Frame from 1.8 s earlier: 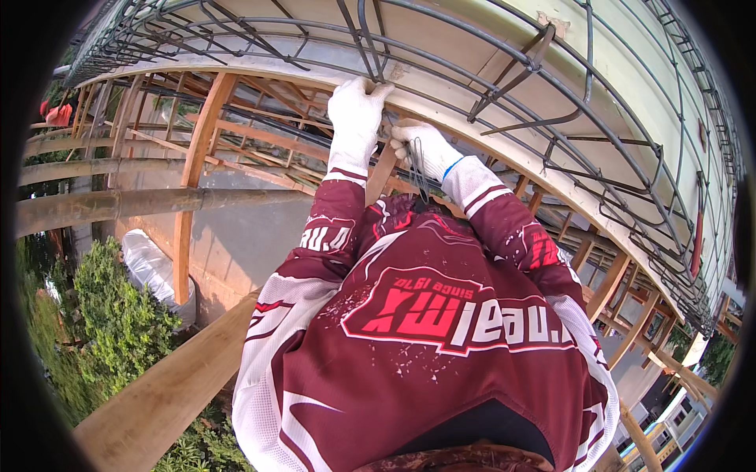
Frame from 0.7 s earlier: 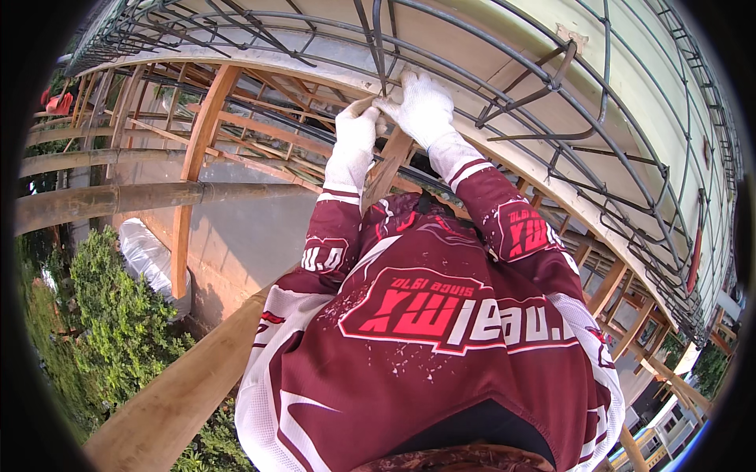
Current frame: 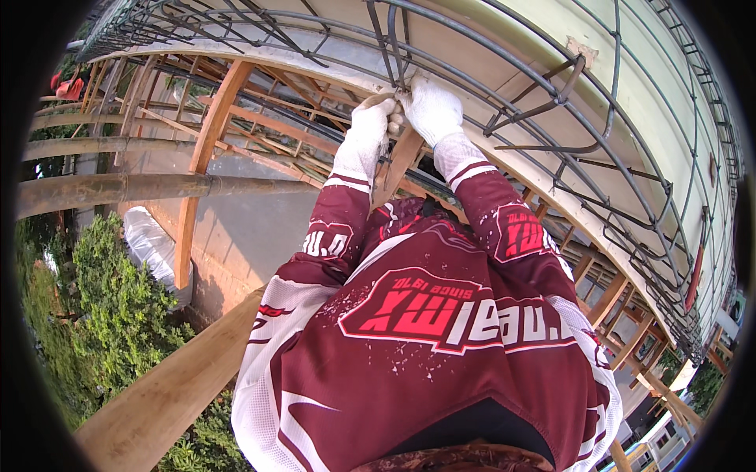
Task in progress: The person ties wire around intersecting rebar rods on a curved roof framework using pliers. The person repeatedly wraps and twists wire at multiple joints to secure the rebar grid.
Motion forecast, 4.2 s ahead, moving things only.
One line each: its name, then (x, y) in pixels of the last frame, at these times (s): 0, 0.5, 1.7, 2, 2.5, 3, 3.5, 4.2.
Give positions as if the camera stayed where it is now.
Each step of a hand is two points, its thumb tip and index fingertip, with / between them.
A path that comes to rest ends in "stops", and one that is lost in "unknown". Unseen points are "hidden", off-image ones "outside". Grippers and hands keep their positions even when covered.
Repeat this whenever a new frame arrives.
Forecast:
thin tie wire: (390, 127) (394, 109) (403, 110) (405, 118) (392, 114) (401, 99) (425, 98) (438, 94)
left hand: (390, 103)/(394, 96) (393, 96)/(396, 91) (399, 89)/(398, 93) (396, 98)/(401, 97) (396, 98)/(402, 97) (395, 95)/(402, 94) (397, 98)/(397, 89) (395, 100)/(388, 78)
right hand: (402, 97)/(415, 91) (402, 96)/(417, 79) (409, 108)/(412, 97) (406, 112)/(408, 93) (394, 118)/(410, 101) (394, 109)/(410, 105) (404, 102)/(409, 104) (406, 104)/(410, 98)

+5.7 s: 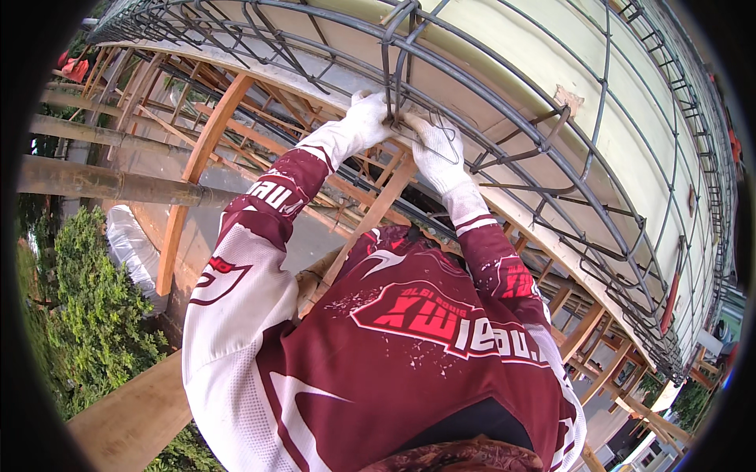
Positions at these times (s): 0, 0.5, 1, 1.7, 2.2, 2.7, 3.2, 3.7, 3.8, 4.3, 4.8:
thin tie wire: (435, 133) (440, 149) (449, 141) (452, 154) (429, 138) (420, 139) (416, 155) (416, 133) (414, 133) (409, 133) (392, 157)
right hand: (416, 133)/(406, 116) (412, 154)/(411, 144) (426, 139)/(425, 133) (421, 150)/(422, 138) (425, 173)/(423, 147) (426, 162)/(431, 158) (421, 173)/(428, 169) (423, 145)/(425, 142) (420, 144)/(424, 141) (415, 133)/(423, 132) (410, 139)/(401, 145)

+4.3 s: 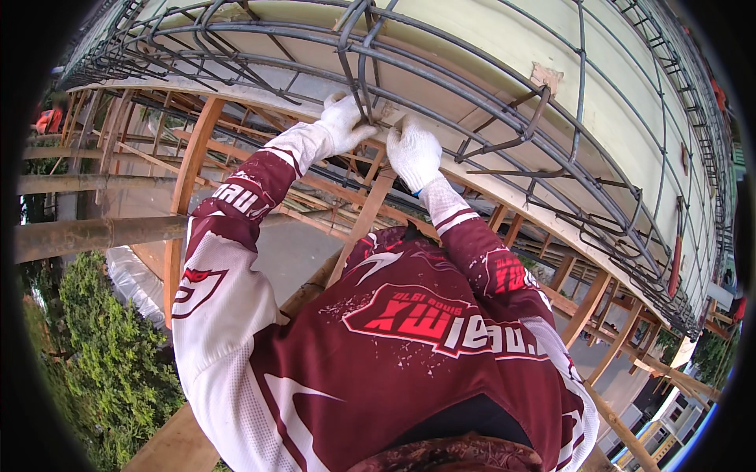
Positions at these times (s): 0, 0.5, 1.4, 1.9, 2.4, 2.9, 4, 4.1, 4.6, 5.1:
red-handled pliers: (678, 249) (678, 249) (678, 249) (677, 233) (660, 310) (413, 174) (396, 171) (396, 171) (399, 166) (400, 163)
thin tie wire: (387, 130) (373, 157) (369, 180) stops
left hand: (370, 132)/(377, 115) (371, 133)/(373, 119) (357, 133)/(362, 119) (361, 131)/(366, 116) (368, 134)/(372, 117) stops
right hand: (393, 129)/(402, 127) (389, 136)/(381, 144) (494, 248)/(493, 229) (676, 243)/(685, 244) (630, 321)/(639, 296) (419, 201)/(422, 184) (400, 207)/(396, 174) (400, 207)/(397, 173) (405, 203)/(401, 170) (411, 194)/(407, 158)

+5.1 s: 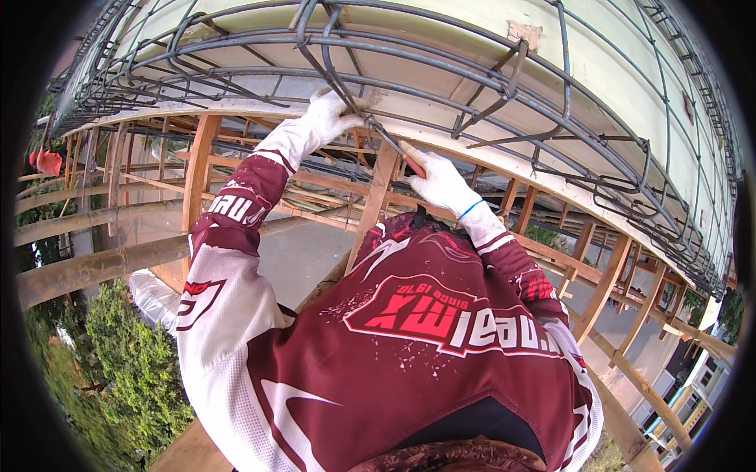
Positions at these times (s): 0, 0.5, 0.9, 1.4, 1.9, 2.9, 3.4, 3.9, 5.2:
red-handled pliers: (398, 149) (398, 148) (393, 150) (398, 160) (407, 164) (393, 152) (398, 162) (399, 161) (406, 154)
thin tie wire: (364, 147) (361, 127) (349, 111) (351, 122) (385, 132) (430, 241) hidden hidden hidden
left hand: (359, 123)/(364, 106) (357, 124)/(364, 106) (349, 112)/(362, 95) (348, 117)/(354, 124) (391, 150)/(400, 129) (439, 200)/(441, 195) (365, 123)/(372, 130) (380, 119)/(389, 120) (390, 117)/(397, 125)
right hand: (414, 178)/(404, 142) (408, 174)/(407, 146) (398, 181)/(402, 168) (397, 179)/(399, 174) (396, 178)/(399, 176) (396, 173)/(396, 173) (401, 177)/(396, 176) (401, 194)/(401, 182) (406, 187)/(418, 165)

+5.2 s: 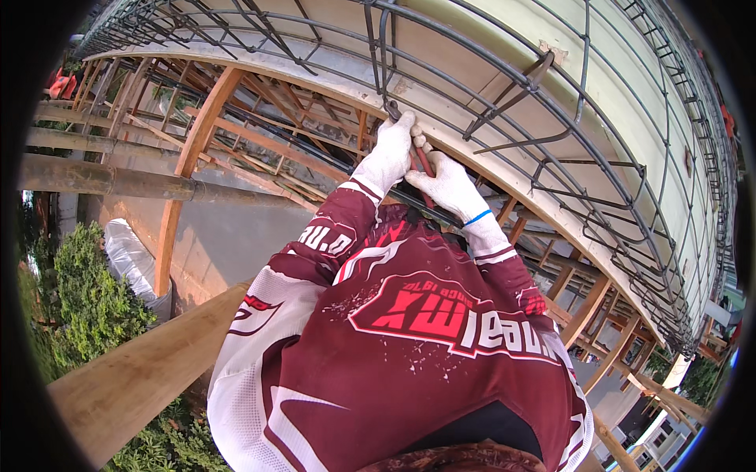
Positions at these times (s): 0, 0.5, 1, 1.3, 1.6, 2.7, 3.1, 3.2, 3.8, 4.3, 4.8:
red-handled pliers: (416, 146) (418, 146) (429, 141) (423, 148) (427, 152) (430, 153) (429, 144) (421, 146) (419, 153) stops
right hand: (409, 176)/(424, 160) (420, 167)/(416, 180) (430, 166)/(441, 168) (421, 173)/(433, 173) (431, 185)/(455, 168) (469, 215)/(500, 175) (430, 165)/(443, 150) (424, 166)/(434, 159) (408, 179)/(433, 159) (408, 174)/(403, 183) (407, 173)/(418, 168)

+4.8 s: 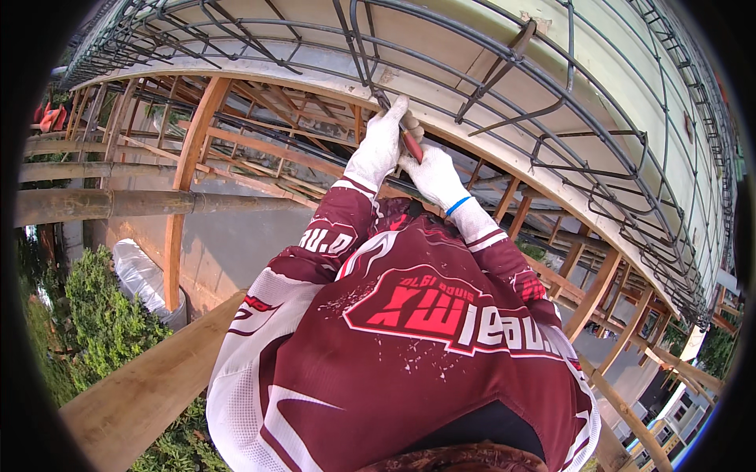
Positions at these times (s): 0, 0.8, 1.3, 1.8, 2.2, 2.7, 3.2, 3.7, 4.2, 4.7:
red-handled pliers: (409, 139) (409, 139) (416, 146) (407, 146) (414, 137) (416, 146) (410, 146) (406, 145) (387, 132) (387, 121)
left hand: (401, 99)/(407, 112) (403, 103)/(407, 111) (405, 101)/(409, 110) (396, 98)/(402, 110) (400, 100)/(403, 108) (399, 99)/(403, 110) (397, 105)/(400, 114) (390, 102)/(402, 111) (379, 96)/(381, 114) (377, 87)/(390, 101)
right hand: (403, 162)/(414, 156) (406, 164)/(414, 165) (403, 169)/(423, 149) (407, 167)/(407, 168) (411, 159)/(424, 151) (407, 164)/(420, 147) (407, 168)/(412, 162) (405, 165)/(414, 164) (389, 167)/(407, 154) (379, 162)/(389, 159)

